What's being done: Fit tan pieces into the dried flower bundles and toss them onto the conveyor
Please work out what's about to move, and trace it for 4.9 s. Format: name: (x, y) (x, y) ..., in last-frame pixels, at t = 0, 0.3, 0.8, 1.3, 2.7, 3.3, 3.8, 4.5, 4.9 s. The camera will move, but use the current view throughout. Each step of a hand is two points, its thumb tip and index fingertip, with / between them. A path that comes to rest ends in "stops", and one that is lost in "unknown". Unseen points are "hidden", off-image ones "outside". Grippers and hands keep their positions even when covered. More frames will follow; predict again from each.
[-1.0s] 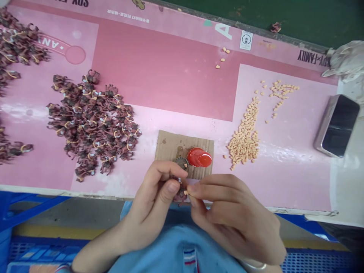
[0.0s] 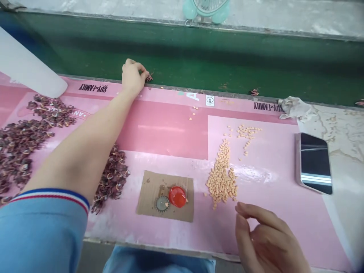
dark purple flower-like bundle: (148, 77) (253, 96) stops
dark purple flower-like bundle: hidden hidden hidden hidden hidden (140, 219) (143, 228) (151, 222) (111, 198)
small tan piece: hidden hidden hidden hidden (170, 236) (184, 203) (164, 227) (162, 222) (118, 192)
left hand: (144, 67)/(145, 74) (122, 94)/(121, 102) (110, 129)/(109, 130) (107, 165)/(117, 159) (157, 227)/(165, 236) (145, 221)/(143, 221) (145, 225)/(150, 228) (154, 227)/(155, 239) (115, 199)/(106, 192)

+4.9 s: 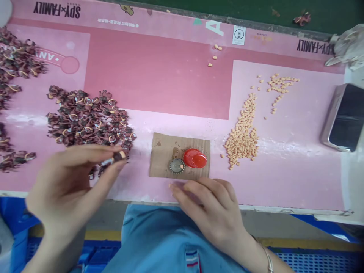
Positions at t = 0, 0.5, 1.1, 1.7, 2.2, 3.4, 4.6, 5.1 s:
dark purple flower-like bundle: (117, 158) outside outside stops
small tan piece: hidden hidden hidden (175, 221) (173, 214) (173, 210) (170, 211) (195, 193)
left hand: (121, 163)/(107, 154) outside (188, 184)/(188, 186) (164, 214)/(170, 234) (163, 208)/(171, 223) (159, 211)/(168, 221) (156, 209)/(165, 216) (132, 189)/(140, 200)
right hand: (189, 190)/(175, 187) (162, 206)/(157, 201) (206, 195)/(200, 203) (181, 231)/(178, 226) (179, 211)/(171, 219) (179, 205)/(175, 216) (174, 204)/(170, 216) (200, 187)/(194, 200)

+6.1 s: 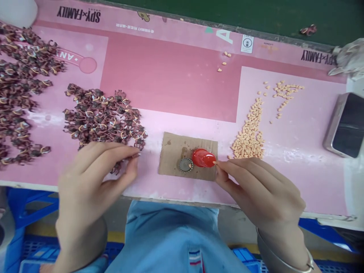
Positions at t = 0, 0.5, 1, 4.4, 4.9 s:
dark purple flower-like bundle: (134, 155) (184, 197) (192, 189) outside outside
small tan piece: (215, 162) (204, 204) (200, 190) hidden hidden
heap of dark purple bundles: (17, 102) (17, 102) (17, 102) (88, 73) (103, 77)
left hand: (134, 158)/(145, 155) (187, 189)/(182, 194) (195, 186)/(190, 185) (30, 56)/(22, 43) (73, 43)/(63, 33)
right hand: (220, 163)/(217, 169) (212, 198)/(203, 206) (210, 205)/(193, 188) unknown

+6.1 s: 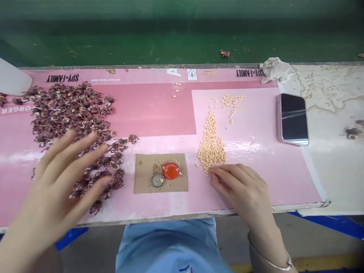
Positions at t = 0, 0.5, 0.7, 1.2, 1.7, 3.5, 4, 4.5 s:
dark purple flower-like bundle: hidden hidden hidden hidden (116, 179) (110, 49) (105, 48) (105, 48)
small tan piece: hidden (166, 225) (159, 227) (180, 182) (176, 175) hidden hidden hidden
left hand: (102, 181)/(105, 150) (159, 217)/(166, 226) (151, 220)/(157, 237) (116, 179)/(125, 169) (117, 174)/(124, 172) (118, 59)/(116, 54) outside unknown
right hand: (215, 169)/(211, 173) (172, 214)/(168, 230) (164, 215)/(160, 228) (184, 179)/(180, 189) (182, 174)/(178, 180) unknown

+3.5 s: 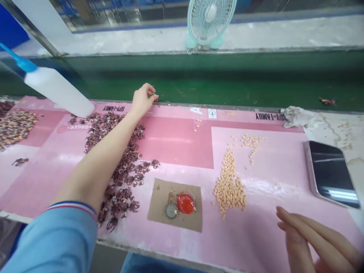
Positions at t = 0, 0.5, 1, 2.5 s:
white glue bottle with blue nozzle: (59, 91) (55, 93) (87, 68) (247, 263)
left hand: (156, 97)/(155, 94) (75, 86)/(24, 69) (106, 108)/(62, 64) (135, 200)/(146, 185)

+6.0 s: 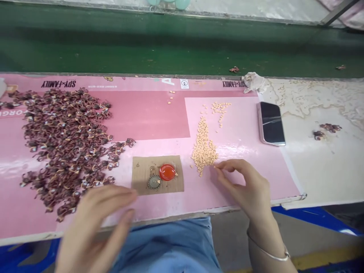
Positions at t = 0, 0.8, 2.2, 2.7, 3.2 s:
dark purple flower-like bundle: (130, 143) (131, 143) (157, 202) (154, 195) (127, 89)
small tan piece: (216, 167) (177, 176) hidden (158, 194) hidden
right hand: (216, 169)/(219, 174) (180, 179)/(192, 189) unknown

